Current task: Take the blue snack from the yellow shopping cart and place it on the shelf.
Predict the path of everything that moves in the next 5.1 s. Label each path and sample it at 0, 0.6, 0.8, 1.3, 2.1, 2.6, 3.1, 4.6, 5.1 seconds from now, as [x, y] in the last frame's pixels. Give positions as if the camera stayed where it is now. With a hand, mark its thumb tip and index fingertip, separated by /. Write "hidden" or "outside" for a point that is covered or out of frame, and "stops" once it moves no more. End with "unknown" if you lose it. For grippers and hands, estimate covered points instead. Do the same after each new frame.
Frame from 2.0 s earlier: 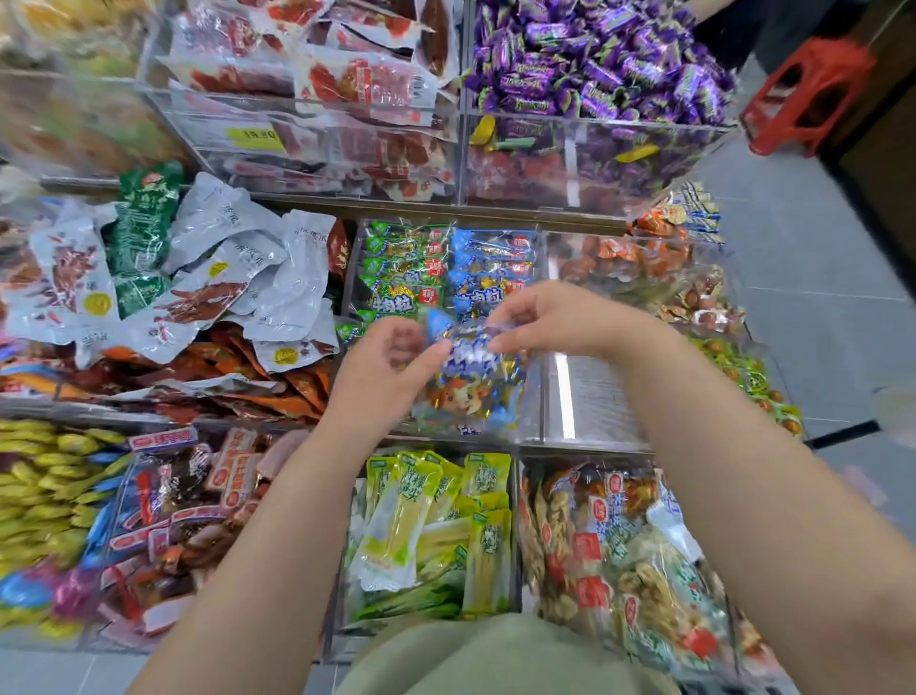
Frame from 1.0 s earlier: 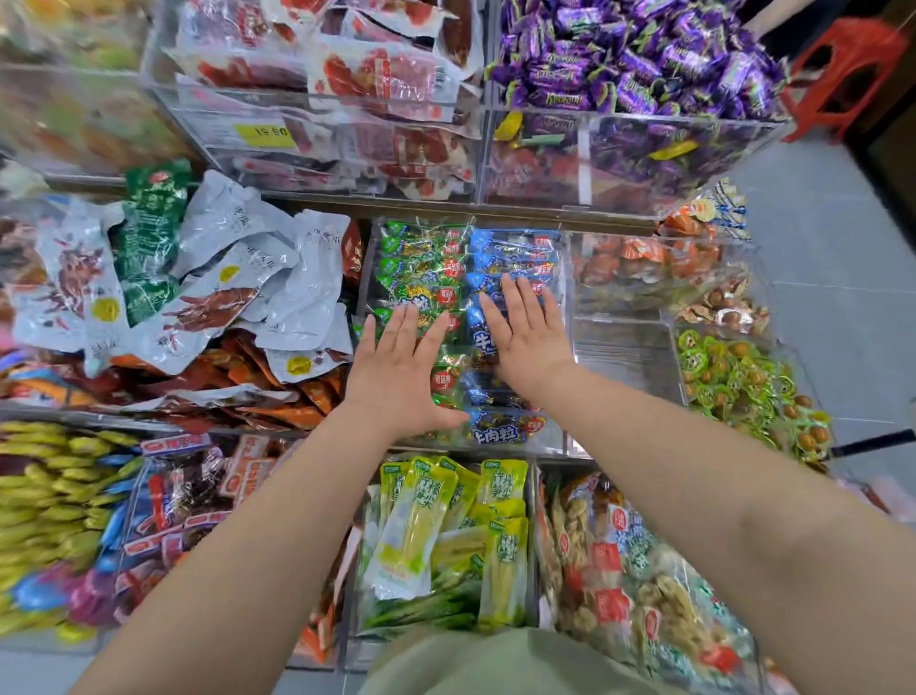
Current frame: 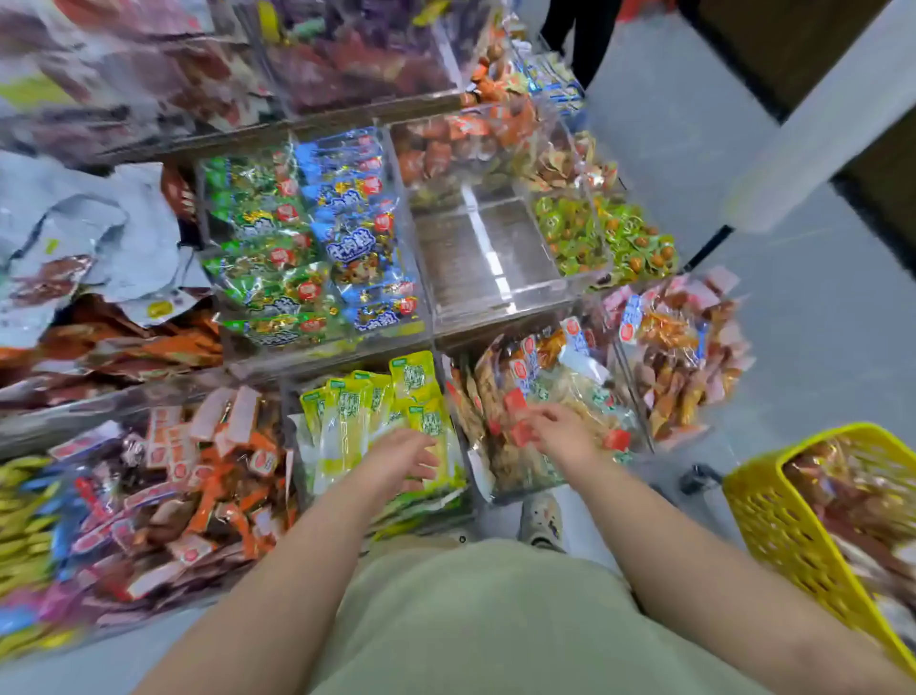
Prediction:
blue snack packet: hidden outside outside outside outside outside outside [904, 567] [883, 538]
left hand: [431, 441]/[436, 447] [548, 547]/[547, 555] [627, 571]/[631, 586] [751, 587]/[741, 590] [791, 460]/[780, 459] [784, 457]/[762, 449] outside outside/[895, 523] [906, 534]/[891, 519]
right hand: [526, 421]/[517, 427] outside outside outside outside outside outside outside outside

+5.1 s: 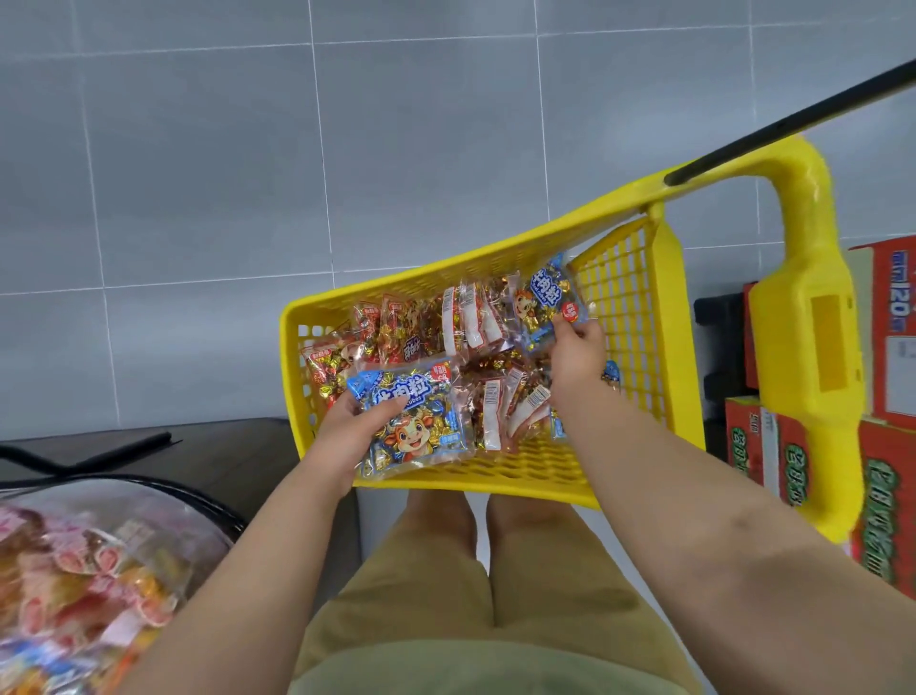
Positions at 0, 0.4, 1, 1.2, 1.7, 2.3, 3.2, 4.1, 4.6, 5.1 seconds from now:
blue snack packet: [409, 418] [406, 456] outside outside outside outside outside outside outside outside
blue snack packet: [548, 301] [551, 402] [386, 673] outside outside outside outside outside outside outside
left hand: [406, 402]/[394, 387] [403, 435]/[372, 420] outside outside outside outside outside outside outside outside
right hand: [558, 319]/[562, 334] [586, 381]/[595, 402] [368, 665]/outside outside outside outside outside outside outside outside

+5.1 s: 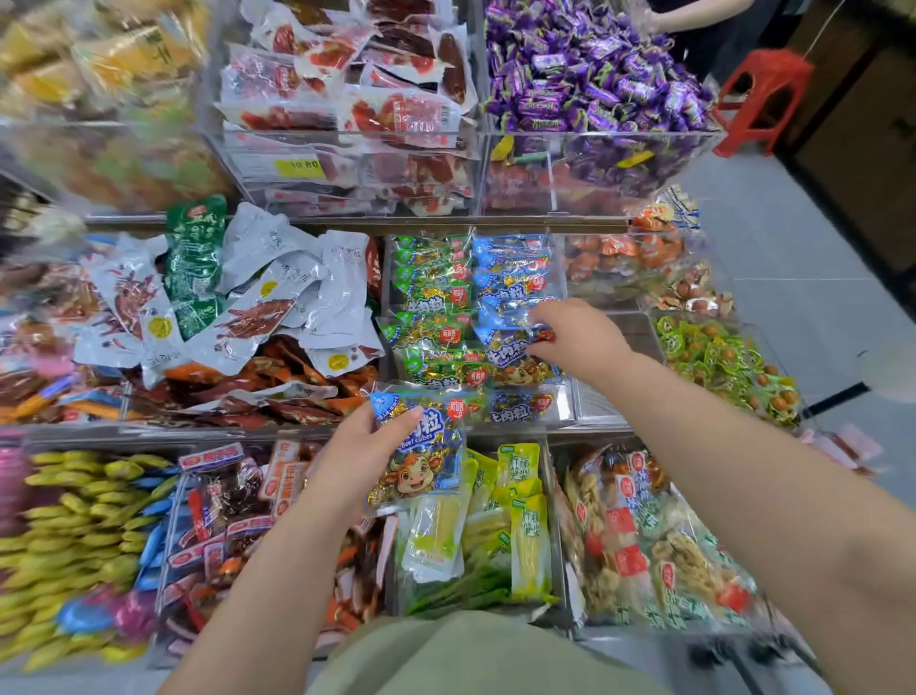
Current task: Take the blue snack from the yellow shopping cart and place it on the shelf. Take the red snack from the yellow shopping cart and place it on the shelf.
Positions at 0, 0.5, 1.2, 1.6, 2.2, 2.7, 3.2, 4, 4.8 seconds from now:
blue snack packet: [417, 444] [417, 436] [468, 418] [528, 411] [514, 360] [511, 358] [500, 368] [500, 368] hidden
blue snack packet: [517, 354] [512, 353] [517, 329] [517, 329] hidden hidden hidden hidden hidden
left hand: [419, 408]/[418, 406] [417, 392]/[416, 390] [467, 372]/[464, 380] [547, 383]/[538, 373] [497, 396]/[478, 325] [513, 387]/[477, 317] [507, 375]/[469, 315] [497, 386]/[470, 360] outside
right hand: [527, 343]/[529, 314] [543, 362]/[527, 308] [510, 351]/[480, 286] [538, 415]/[549, 391] [528, 347]/[527, 324] [524, 372]/[524, 344] [508, 389]/[488, 302] [534, 386]/[515, 341] outside

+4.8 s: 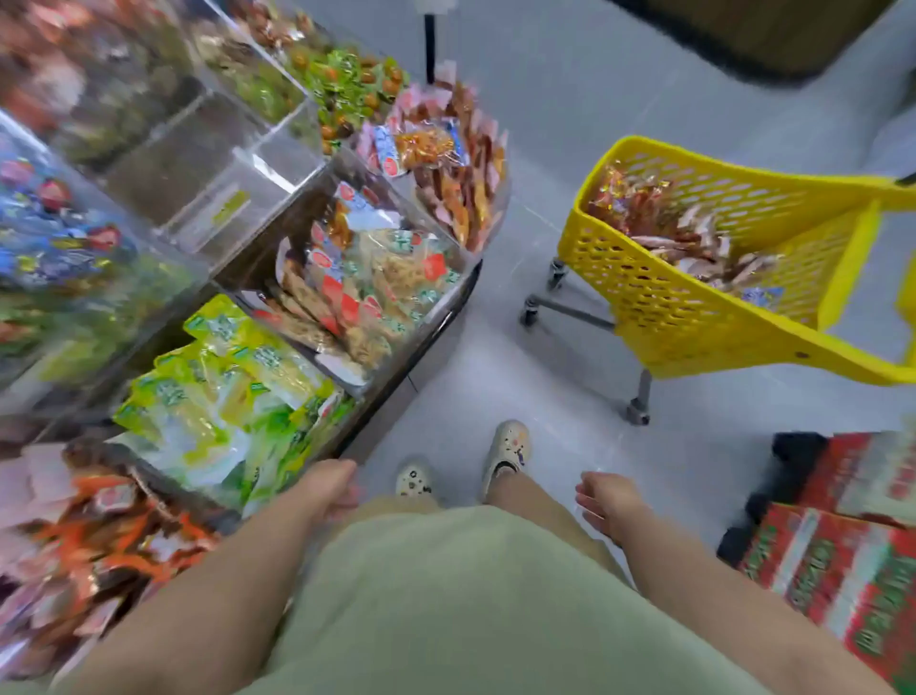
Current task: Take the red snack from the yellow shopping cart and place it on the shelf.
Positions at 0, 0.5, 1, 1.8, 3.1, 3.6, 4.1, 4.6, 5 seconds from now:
blue snack packet: [760, 298] [760, 298] [760, 298] [746, 300] [781, 236] [665, 200] [634, 194] [657, 177] [616, 181]
red snack packet: hidden hidden hidden [768, 155] [768, 155] [768, 155] [731, 180] [716, 155] [683, 168]
yellow shopping cart: [730, 265] [730, 265] [730, 265] [708, 275] [760, 285] [780, 240] stops
left hand: [351, 473]/[356, 482] [535, 379]/[535, 385] [596, 292]/[591, 299] [586, 197]/[565, 200] [619, 218]/[605, 223] [668, 181]/[661, 182] [633, 181]/[634, 176] [688, 174]/[667, 191] [640, 188]/[628, 192]
right hand: [581, 484]/[578, 488] [753, 471]/[763, 470] [754, 400]/[747, 402] [735, 275]/[731, 276] [777, 226]/[791, 224] [710, 191]/[699, 204] [708, 216]/[714, 222] [680, 218]/[673, 218] [692, 250]/[697, 260]

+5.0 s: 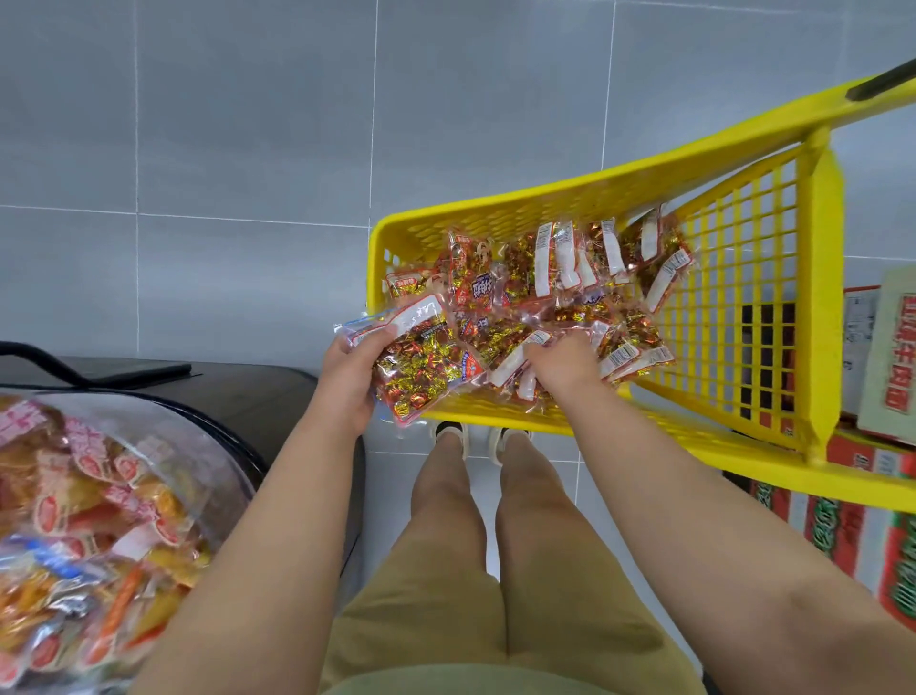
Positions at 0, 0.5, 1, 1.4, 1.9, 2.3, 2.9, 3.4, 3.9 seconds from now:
blue snack packet: [361, 332] [342, 350] [195, 514] outside outside hidden hidden hidden hidden
red snack packet: [422, 360] [404, 382] [249, 674] outside outside outside hidden hidden hidden
red snack packet: [508, 350] [517, 361] [470, 450] outside outside outside outside outside outside
left hand: [398, 330]/[390, 321] [380, 345]/[380, 337] [236, 484]/[257, 469] outside outside outside outside outside outside
right hand: [529, 342]/[544, 347] [523, 345]/[546, 340] [501, 333]/[452, 334] outside outside outside outside outside outside

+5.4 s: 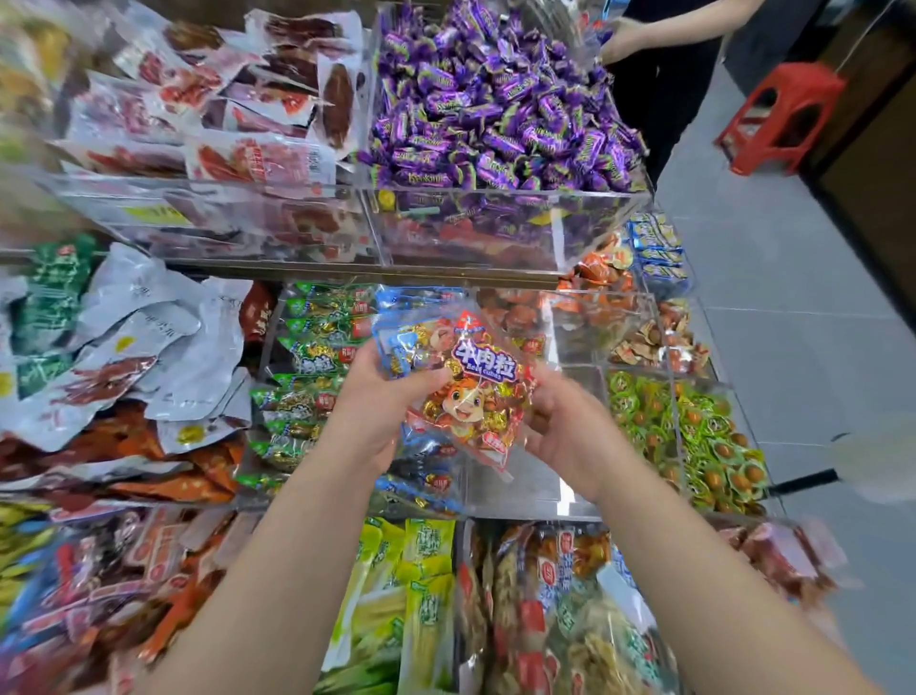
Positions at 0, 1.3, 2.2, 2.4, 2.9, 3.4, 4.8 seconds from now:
blue snack packet: [411, 348] [406, 360] [524, 366] [542, 389] [478, 455] [392, 457] [416, 434]
red snack packet: [475, 387] [513, 356] hidden hidden [495, 369] stops
left hand: [448, 376]/[419, 339] [383, 338]/[382, 338] [438, 469]/[421, 419] [410, 483]/[400, 454] [407, 443]/[385, 443] [362, 407]/[367, 419] [412, 483]/[394, 370]
right hand: [518, 375]/[516, 367] [494, 377]/[539, 351] [530, 395]/[533, 381] [549, 405]/[553, 384] [493, 458]/[488, 420] [397, 442]/[392, 411] [406, 472]/[426, 379]

